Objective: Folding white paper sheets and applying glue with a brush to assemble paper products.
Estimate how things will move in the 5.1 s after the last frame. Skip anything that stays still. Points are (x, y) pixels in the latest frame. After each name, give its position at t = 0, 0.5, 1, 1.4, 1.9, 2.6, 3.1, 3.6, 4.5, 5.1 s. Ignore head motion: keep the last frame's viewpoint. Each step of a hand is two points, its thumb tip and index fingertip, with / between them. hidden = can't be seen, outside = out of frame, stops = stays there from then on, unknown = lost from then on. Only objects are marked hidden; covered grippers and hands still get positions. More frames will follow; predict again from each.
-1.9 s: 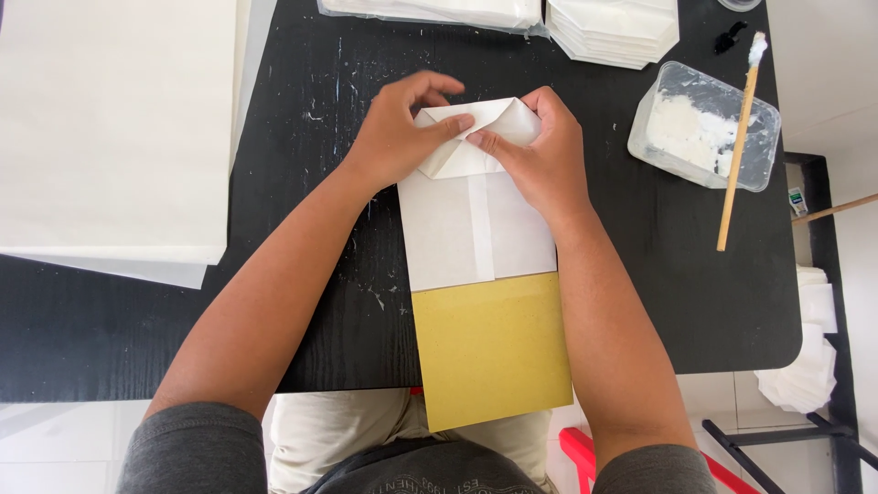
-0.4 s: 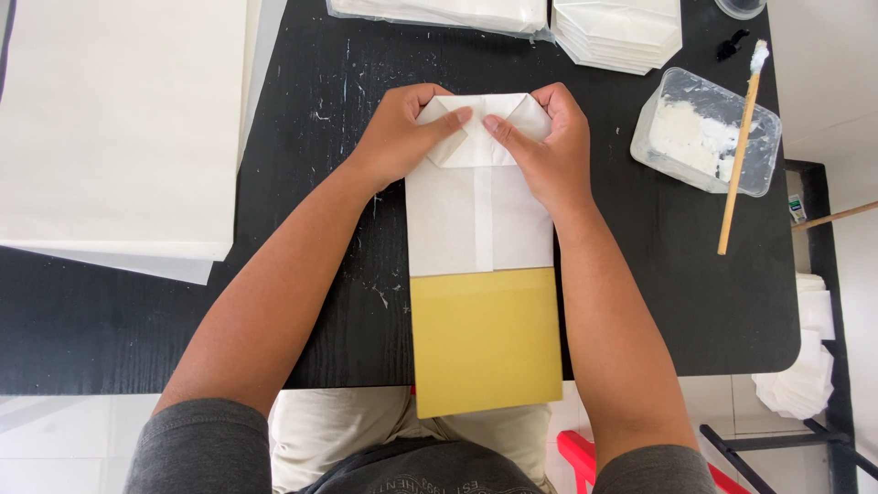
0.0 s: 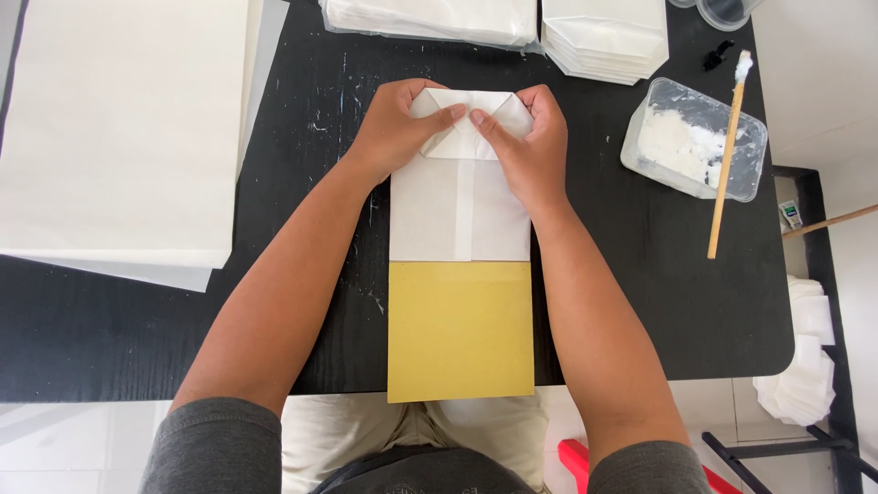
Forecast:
white paper bag with yellow card insert: (462, 237) (460, 238) (456, 238) (455, 240) (456, 236) (453, 215) (454, 214) (454, 215) stops
wooden glue brush: (728, 154) (728, 154) (728, 154) (728, 154) (728, 154) (728, 154) (729, 152) (812, 85) (835, 120) (827, 129)
left hand: (465, 106)/(454, 108) (462, 122)/(454, 95) (465, 123)/(454, 104) (432, 79)/(423, 117) (467, 165)/(437, 112) (440, 140)/(429, 118) (441, 135)/(433, 114) (443, 137)/(432, 114) (438, 137)/(424, 119) (438, 138)/(424, 120)
right hand: (475, 111)/(511, 118) (468, 120)/(499, 94) (490, 103)/(498, 97) (489, 107)/(498, 98) (503, 120)/(513, 93) (544, 108)/(541, 99) (715, 154)/(702, 147) (787, 71)/(773, 63) (834, 120)/(838, 88) (843, 124)/(847, 103)

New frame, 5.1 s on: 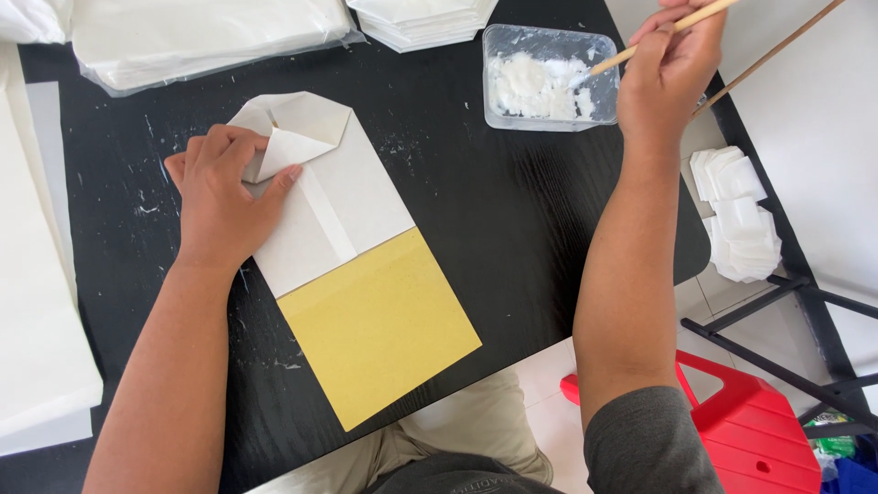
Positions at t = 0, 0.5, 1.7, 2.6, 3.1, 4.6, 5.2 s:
white paper bag with yellow card insert: (340, 247) (339, 246) (340, 247) (348, 263) stops
wooden glue brush: (656, 37) (642, 35) (637, 27) (649, 30) (498, 83) (388, 98) (388, 98)
left hand: (294, 172)/(270, 159) (292, 172)/(269, 159) (294, 172)/(271, 159) (336, 192)/(304, 134) (369, 217)/(351, 176) (415, 262)/(372, 209) (416, 265)/(375, 212)
right hand: (669, 28)/(663, 6) (639, 35)/(629, 15) (611, 28)/(621, 3) (628, 20)/(645, 10) (456, 92)/(471, 67) (362, 113)/(364, 80) (352, 123)/(354, 88)

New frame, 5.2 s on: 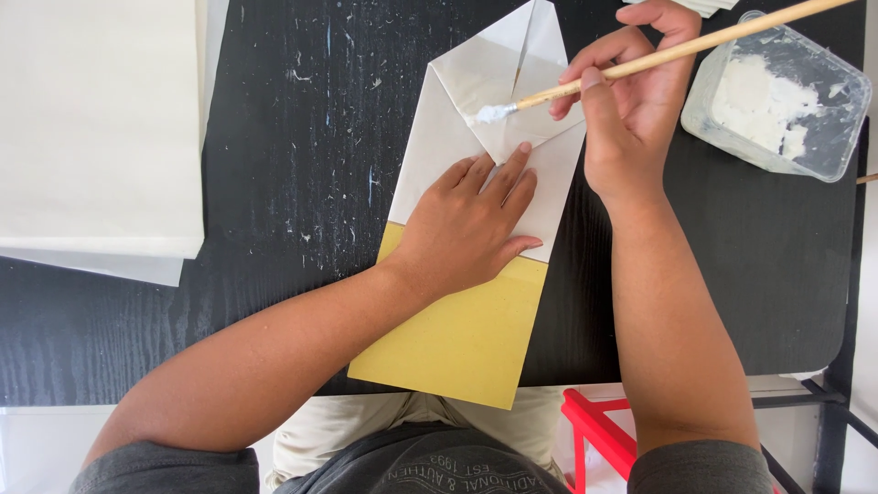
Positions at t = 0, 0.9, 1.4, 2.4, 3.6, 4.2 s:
wooden glue brush: (668, 55) (692, 54) (655, 54) (677, 41) (661, 45) (668, 46)
right hand: (585, 67)/(622, 25) (611, 62)/(647, 25) (608, 55)/(626, 13) (600, 56)/(619, 6) (625, 52)/(622, 11) (629, 51)/(628, 28)

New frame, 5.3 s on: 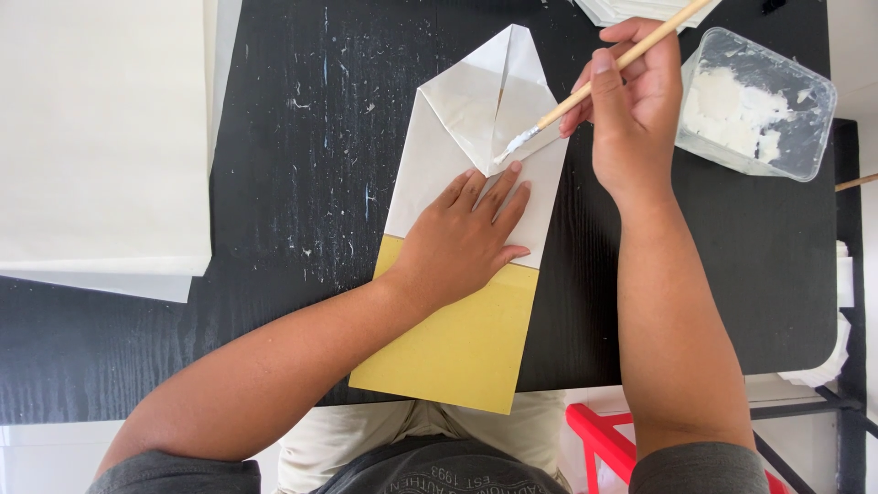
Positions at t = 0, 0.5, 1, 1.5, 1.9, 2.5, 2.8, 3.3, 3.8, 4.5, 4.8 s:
wooden glue brush: (617, 65) (631, 63) (612, 66) (615, 67) (624, 63) (620, 70) (639, 70) (646, 68) (620, 75) outside outside
left hand: (528, 251)/(523, 186) (526, 216)/(485, 236) (476, 165)/(491, 154) (478, 168)/(490, 148) stops
right hand: (600, 49)/(603, 42) (618, 46)/(622, 36) (591, 58)/(595, 54) (596, 49)/(608, 55) (603, 48)/(618, 57) (583, 74)/(597, 56) (603, 69)/(618, 52) (607, 78)/(617, 53) (581, 78)/(597, 61) outside outside

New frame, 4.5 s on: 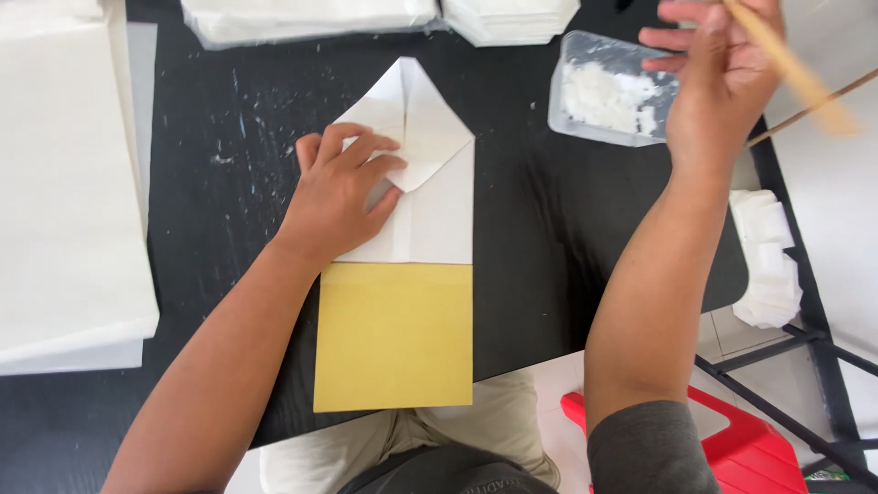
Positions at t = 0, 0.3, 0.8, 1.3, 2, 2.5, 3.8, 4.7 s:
wooden glue brush: (752, 27) (725, 74) (648, 89) (639, 98) stops
left hand: (396, 185)/(398, 168) (395, 187)/(402, 168) (394, 189)/(404, 167) (394, 189)/(404, 167) (390, 185)/(393, 153) (378, 172)/(378, 146) (380, 159)/(369, 147) (375, 149)/(369, 124)
right hand: (720, 8)/outside (790, 35)/(754, 23) (648, 90)/(665, 54) (632, 88)/(651, 58) (444, 199)/(429, 154) (423, 185)/(411, 138) (408, 160)/(420, 157) (405, 151)/(414, 129)

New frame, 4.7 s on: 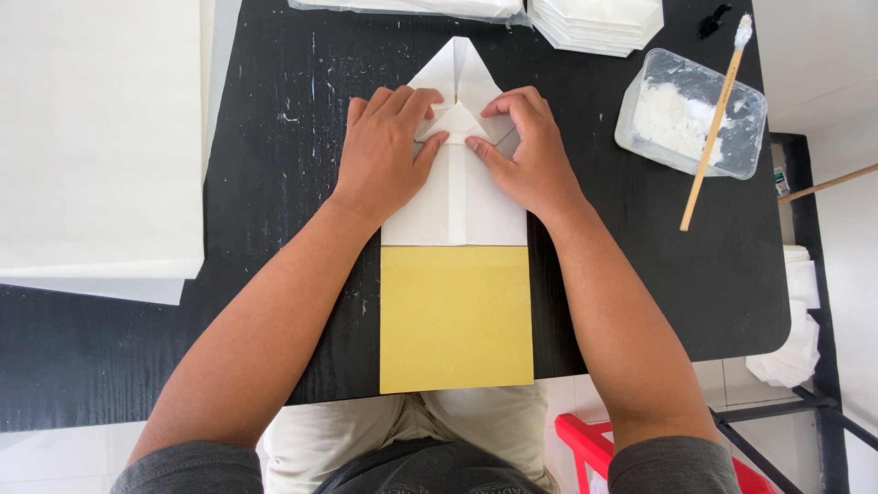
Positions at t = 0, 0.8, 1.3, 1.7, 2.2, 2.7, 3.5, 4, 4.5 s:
white paper bag with yellow card insert: (456, 224) (456, 221) (454, 222) (453, 224) (457, 221) (453, 183) stops
left hand: (440, 133)/(440, 106) (451, 144)/(449, 108) (421, 150)/(424, 142) (412, 154)/(418, 149) (440, 162)/(447, 118) (430, 123)/(450, 76) (420, 88)/(412, 87) (434, 94)/(419, 96) (432, 93)/(421, 87)
right hand: (470, 140)/(484, 119) (475, 140)/(464, 117) (461, 151)/(461, 111) (465, 152)/(465, 116) (468, 140)/(472, 101) (464, 102)/(467, 60) (463, 94)/(466, 80) (480, 92)/(477, 87) (469, 88)/(470, 67)

